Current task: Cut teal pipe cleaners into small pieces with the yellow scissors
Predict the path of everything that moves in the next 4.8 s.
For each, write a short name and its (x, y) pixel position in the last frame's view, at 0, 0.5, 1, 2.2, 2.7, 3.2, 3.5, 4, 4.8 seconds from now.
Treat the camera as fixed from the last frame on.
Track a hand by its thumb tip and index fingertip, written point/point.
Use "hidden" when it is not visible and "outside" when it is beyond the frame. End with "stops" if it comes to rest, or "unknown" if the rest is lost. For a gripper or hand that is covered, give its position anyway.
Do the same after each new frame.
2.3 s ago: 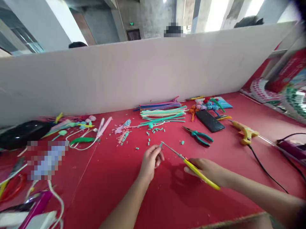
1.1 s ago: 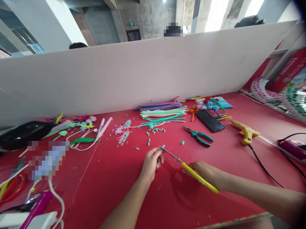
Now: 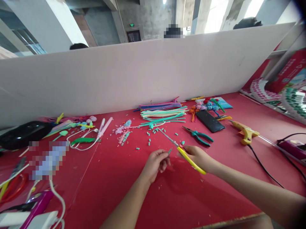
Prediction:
yellow-handled scissors: (178, 148) (186, 161) (185, 164) (179, 147) (177, 155) (175, 155) (175, 156) (176, 156) (181, 148)
short teal pipe cleaner: (170, 151) (162, 147) (163, 146) (166, 150) hidden hidden hidden hidden (166, 150)
left hand: (167, 154)/(169, 158) (161, 150)/(162, 152) (161, 150)/(163, 152) (164, 153)/(165, 150) (159, 149)/(159, 148) (157, 146)/(158, 145) (158, 147)/(158, 145) (159, 146)/(159, 147) (164, 150)/(165, 150)
right hand: (180, 156)/(185, 159) (190, 169)/(196, 177) (188, 171)/(196, 179) (181, 152)/(183, 161) (180, 170)/(183, 158) (178, 166)/(182, 156) (179, 167)/(183, 158) (178, 165)/(184, 160) (181, 155)/(185, 157)

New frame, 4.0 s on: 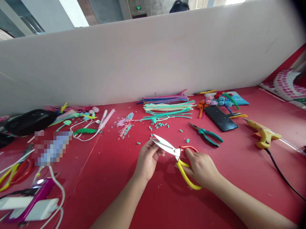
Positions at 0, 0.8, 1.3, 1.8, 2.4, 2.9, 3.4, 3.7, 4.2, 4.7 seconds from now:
yellow-handled scissors: (178, 155) (185, 147) (175, 145) (191, 132) (190, 133) (191, 132) stops
short teal pipe cleaner: hidden (168, 148) (178, 143) (187, 139) (186, 141) (187, 139) stops
teal pipe cleaner flower with pale stem: (153, 120) (153, 120) (153, 120) (153, 120) (153, 120) (165, 127) (168, 125) (153, 112) hidden hidden
bunch of small teal pipe cleaner pieces: (157, 127) (157, 127) (157, 127) (157, 127) (157, 127) (164, 131) (162, 132) stops
left hand: (160, 144)/(160, 145) (166, 149)/(166, 148) (176, 154)/(177, 157) (139, 121)/(140, 121) (146, 137)/(149, 134) (163, 140)/(164, 132) (171, 128)/(170, 123) (152, 118)/(157, 114) (160, 118)/(160, 118) (160, 122)/(165, 124)
right hand: (180, 165)/(187, 160) (184, 154)/(188, 157) (177, 154)/(182, 156) (191, 141)/(193, 142) (190, 143)/(191, 144) (190, 142)/(191, 142) stops

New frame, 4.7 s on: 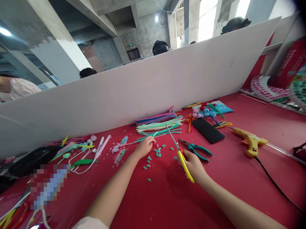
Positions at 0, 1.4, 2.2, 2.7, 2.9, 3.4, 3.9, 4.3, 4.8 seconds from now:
yellow-handled scissors: (179, 150) (180, 150) (181, 149) (181, 149) (182, 147) (185, 145) (185, 144) (184, 144) (183, 147)
short teal pipe cleaner: (175, 158) (176, 158) (178, 156) (178, 156) (178, 155) (181, 153) (181, 152) (181, 153) (179, 155)
bunch of small teal pipe cleaner pieces: (155, 154) (160, 154) (162, 167) (162, 167) (162, 167) (165, 165) (167, 169) (167, 170) (161, 188)
left hand: (152, 144)/(157, 144) (163, 158)/(164, 147) (145, 142)/(147, 141) (163, 146)/(164, 146) (168, 140)/(169, 142) (172, 168)/(172, 169) (183, 203)/(180, 174) (173, 173)/(173, 160) (167, 188)/(169, 187)
right hand: (179, 160)/(181, 161) (180, 161)/(182, 161) (182, 160)/(182, 159) (182, 160)/(182, 159) (183, 158)/(183, 157) (184, 156)/(185, 156) (184, 154)/(184, 155) (184, 155)/(184, 156) (182, 157)/(183, 157)

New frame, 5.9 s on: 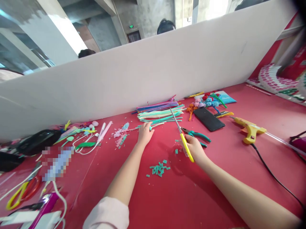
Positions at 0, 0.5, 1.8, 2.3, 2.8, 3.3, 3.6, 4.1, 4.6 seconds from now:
yellow-handled scissors: (181, 133) (182, 133) (182, 133) (181, 133) (176, 136) (164, 153) (164, 152) (170, 146) (168, 144)
short teal pipe cleaner: (177, 141) (178, 140) (178, 141) (177, 140) hidden hidden hidden hidden (165, 151)
teal pipe cleaner flower with pale stem: (150, 128) (149, 121) (150, 134) (155, 127) stops
left hand: (154, 130)/(154, 124) (148, 121)/(151, 121) (152, 128)/(148, 133) (154, 122)/(152, 120) (144, 147)/(147, 141) (164, 161)/(166, 158) (164, 162)/(164, 161) (168, 165)/(169, 165) (164, 157)/(164, 157)
right hand: (181, 143)/(182, 143) (180, 142)/(181, 142) (180, 142)/(182, 143) (181, 142)/(182, 143) (179, 145)/(184, 147) (166, 162)/(171, 162) (167, 160)/(174, 161) (170, 160)/(171, 162) (169, 155)/(173, 155)

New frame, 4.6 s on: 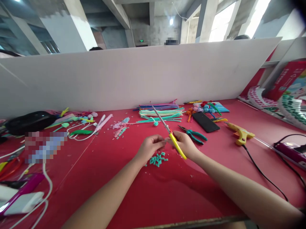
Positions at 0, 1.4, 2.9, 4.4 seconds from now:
yellow-handled scissors: (170, 133) (172, 150) (175, 146) (171, 149)
short teal pipe cleaner: (166, 139) (146, 132) (155, 137) (148, 133)
left hand: (166, 143)/(165, 144) (149, 138)/(147, 136) (155, 139)/(156, 139) (150, 137)/(151, 136)
right hand: (170, 142)/(174, 144) (173, 157)/(177, 155) stops

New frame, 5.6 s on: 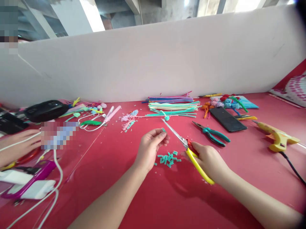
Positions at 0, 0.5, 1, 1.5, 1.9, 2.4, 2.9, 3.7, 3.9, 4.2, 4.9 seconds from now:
yellow-handled scissors: (187, 146) (196, 139) (190, 143) (184, 148) (185, 147) (185, 147) (195, 138) (189, 144) (184, 146) stops
short teal pipe cleaner: (164, 131) (185, 149) (179, 143) (159, 128) (159, 127) (159, 127) (185, 148) (167, 132) (160, 128) stops
left hand: (165, 135)/(166, 134) (185, 150)/(188, 155) (180, 146)/(180, 147) (161, 133)/(162, 132) (162, 133)/(162, 131) (161, 132)/(162, 130) (184, 149)/(187, 154) (168, 136)/(168, 135) (162, 133)/(163, 131) stops
right hand: (187, 154)/(195, 157) (190, 149)/(188, 151) (187, 152)/(194, 155) (186, 156)/(193, 155) (187, 156)/(194, 155) (188, 155)/(196, 156) (190, 150)/(188, 150) (187, 155)/(195, 154) stops

